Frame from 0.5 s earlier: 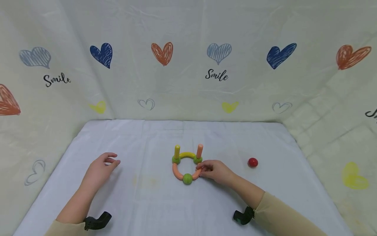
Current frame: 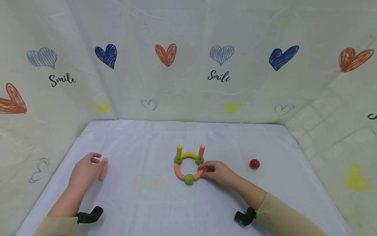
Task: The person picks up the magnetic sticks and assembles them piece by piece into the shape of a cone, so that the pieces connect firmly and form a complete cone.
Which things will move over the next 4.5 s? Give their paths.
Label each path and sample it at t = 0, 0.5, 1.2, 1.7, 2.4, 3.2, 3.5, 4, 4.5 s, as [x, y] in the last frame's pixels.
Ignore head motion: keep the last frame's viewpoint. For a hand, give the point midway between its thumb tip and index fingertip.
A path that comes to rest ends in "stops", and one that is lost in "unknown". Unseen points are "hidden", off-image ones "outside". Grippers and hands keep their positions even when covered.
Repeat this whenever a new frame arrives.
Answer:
peach straight magnetic stick: [104, 169] [103, 169] [107, 167] [123, 162] [146, 165] [183, 168] [188, 169] stops
left hand: [107, 159] [106, 163] [113, 162] [131, 156] [152, 161] [189, 165] [195, 166] stops

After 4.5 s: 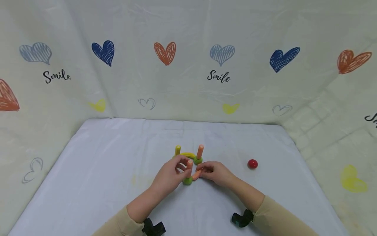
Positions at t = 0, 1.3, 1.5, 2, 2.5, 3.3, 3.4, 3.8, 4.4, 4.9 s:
red magnetic ball: [253, 164] [253, 164] [253, 164] [252, 163] [254, 164] [249, 157] [248, 156] [235, 149] [210, 142] [203, 141]
left hand: [196, 167] [180, 149] [181, 147] [183, 147] [185, 148] unknown
right hand: [203, 174] [246, 157] [255, 157] [257, 162] [257, 165] [253, 156] [251, 155] [239, 148] [214, 142] [205, 142]

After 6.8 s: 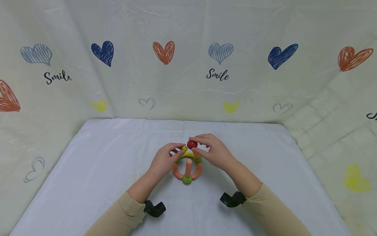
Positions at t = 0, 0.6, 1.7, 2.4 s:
left hand: [190, 149] [190, 149] [192, 166] [193, 167]

